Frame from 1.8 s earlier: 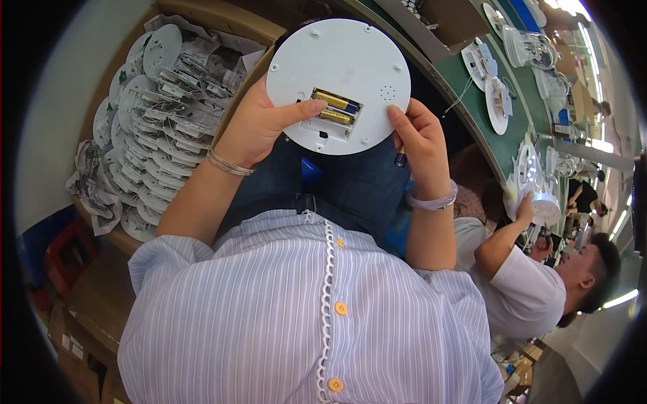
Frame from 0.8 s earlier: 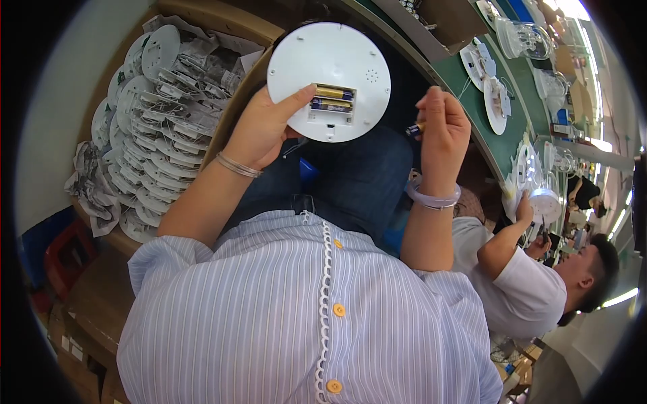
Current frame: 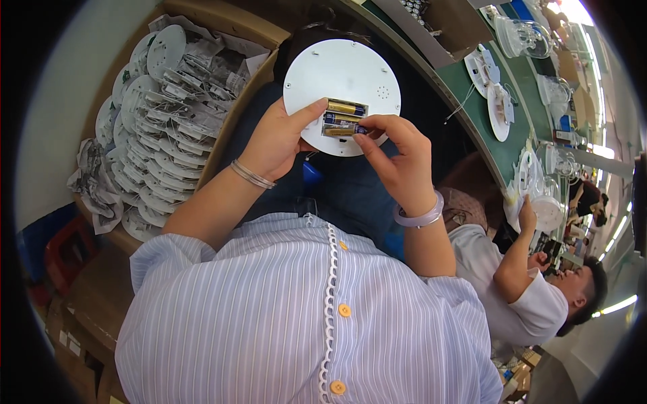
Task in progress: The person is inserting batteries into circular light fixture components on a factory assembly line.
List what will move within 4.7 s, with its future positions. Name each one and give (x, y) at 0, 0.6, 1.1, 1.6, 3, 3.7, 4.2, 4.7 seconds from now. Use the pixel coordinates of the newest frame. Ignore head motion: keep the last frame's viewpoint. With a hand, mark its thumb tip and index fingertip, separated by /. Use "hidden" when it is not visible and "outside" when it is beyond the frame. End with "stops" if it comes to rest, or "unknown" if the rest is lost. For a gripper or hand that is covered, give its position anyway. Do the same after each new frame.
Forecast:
white round light fixture base: (342, 97) (337, 87) (347, 72) (167, 15) (404, 103) (554, 105) (498, 100) hidden
gold and blue AA battery: (346, 130) (342, 126) (348, 116) hidden hidden hidden hidden hidden
left hand: (323, 99)/(327, 92) (317, 95)/(321, 84) (313, 79)/(327, 68) (108, 100)/(137, 58) (304, 124)/(307, 83) (250, 93)/(256, 66) (203, 107)/(203, 85) (184, 83)/(188, 81)
right hand: (362, 140)/(367, 125) (364, 124)/(373, 101) (367, 141)/(381, 85) (323, 199)/(312, 197) (403, 150)/(395, 122) (546, 138)/(543, 125) (509, 104)/(501, 91) (480, 51)/(480, 45)

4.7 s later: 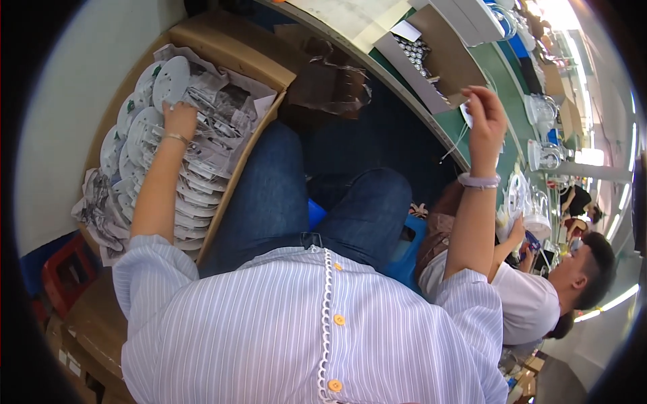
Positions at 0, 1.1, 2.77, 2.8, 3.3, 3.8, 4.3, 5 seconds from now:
white round light fixture base: (192, 113) (313, 128) (280, 184) (280, 184) (327, 126) (355, 153) (361, 174) (355, 176)
gold and blue AA battery: hidden hidden (439, 60) (439, 59) (449, 78) (407, 130) (391, 160) (372, 158)
gold and blue AA battery: hidden hidden (441, 70) (441, 69) (465, 68) hidden hidden (429, 166)
gold and blue AA battery: hidden hidden (455, 50) (455, 50) (437, 87) hidden hidden hidden
left hand: (189, 116)/(193, 114) (254, 132)/(266, 126) (259, 209)/(266, 178) (259, 206)/(267, 179) (290, 125)/(299, 121) (326, 135)/(339, 141) (335, 145)/(348, 150) (323, 148)/(336, 151)
right hand: (474, 96)/(474, 90) (424, 79)/(430, 77) (444, 51)/(438, 54) (444, 51)/(438, 54) (459, 67)/(443, 65) (400, 138)/(401, 123) (393, 171)/(391, 152) (433, 164)/(423, 155)

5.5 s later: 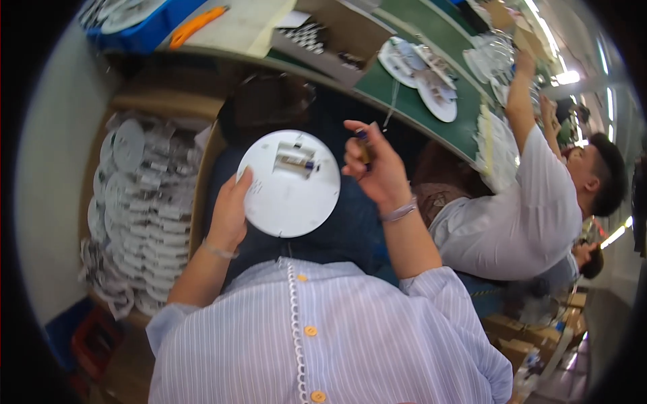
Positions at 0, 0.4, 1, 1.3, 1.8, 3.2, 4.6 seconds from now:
white round light fixture base: (289, 183) (288, 193) (291, 206) (285, 211) (283, 212) (303, 199) (299, 233)
gold and blue AA battery: (297, 163) (297, 176) (305, 191) (300, 197) (295, 197) (315, 180) (317, 224)
gold and blue AA battery: (364, 147) (361, 155) (334, 179) (327, 192) (318, 190) (334, 175) (325, 220)
gold and blue AA battery: hidden (368, 155) hidden hidden hidden (362, 177) (330, 191)
left hand: (247, 171)/(262, 166) (250, 179)/(263, 176) (259, 185)/(271, 187) (253, 185)/(265, 187) (251, 189)/(263, 192) (269, 179)/(285, 180) (283, 205)/(294, 211)
right hand: (374, 128)/(347, 127) (358, 145)/(360, 139) (313, 197)/(317, 181) (307, 204)/(315, 186) (298, 209)/(310, 189) (340, 182)/(348, 172) (314, 215)/(317, 202)

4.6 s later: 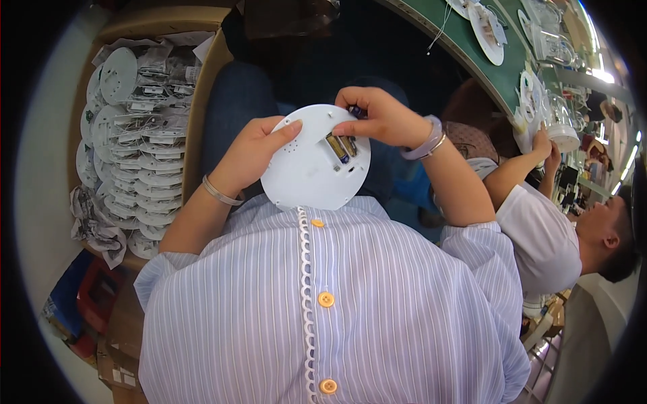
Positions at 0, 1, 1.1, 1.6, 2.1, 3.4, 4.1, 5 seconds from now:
white round light fixture base: (315, 159) (317, 135) (318, 132) (313, 129) (313, 138) (272, 57) (290, 82) (295, 129)
gold and blue AA battery: (338, 148) (333, 115) (328, 109) (330, 121) (332, 134) (239, 23) hidden hidden
gold and blue AA battery: (348, 144) (339, 105) (336, 100) hidden hidden hidden hidden hidden
gold and blue AA battery: (357, 111) (360, 108) (349, 115) (328, 114) (347, 114) hidden hidden hidden
left hand: (298, 123)/(310, 131) (284, 103)/(300, 108) (283, 102)/(299, 106) (286, 101)/(303, 104) (292, 110)/(307, 115) (203, 105)/(229, 65) (240, 101)/(293, 98) (291, 114)/(277, 52)
right hand: (336, 138)/(339, 123) (355, 121)/(356, 106) (352, 124)/(355, 108) (333, 126)/(338, 96) (319, 128)/(329, 88) (315, 153)/(296, 55) (370, 64)/(337, 18) (315, 81)/(270, 119)

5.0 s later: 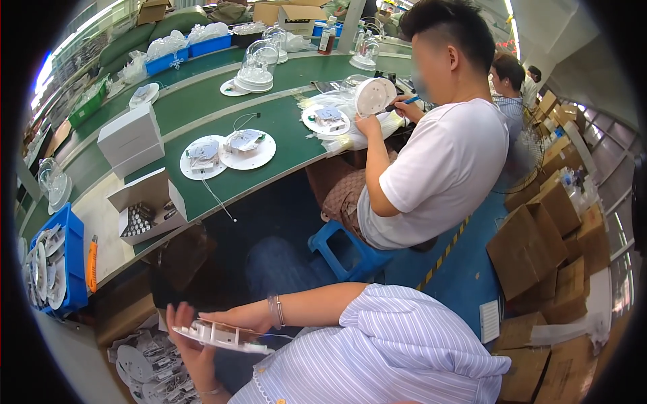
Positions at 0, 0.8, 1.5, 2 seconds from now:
white round light fixture base: (222, 337) (152, 348) (143, 381) (140, 339)
left hand: (210, 334)/(180, 312) (147, 359)/(143, 334) (150, 375)/(137, 365) (146, 364)/(128, 352)
right hand: (202, 312)/(209, 342) (234, 313)/(234, 322) (212, 344)/(182, 334) (219, 314)/(197, 280)

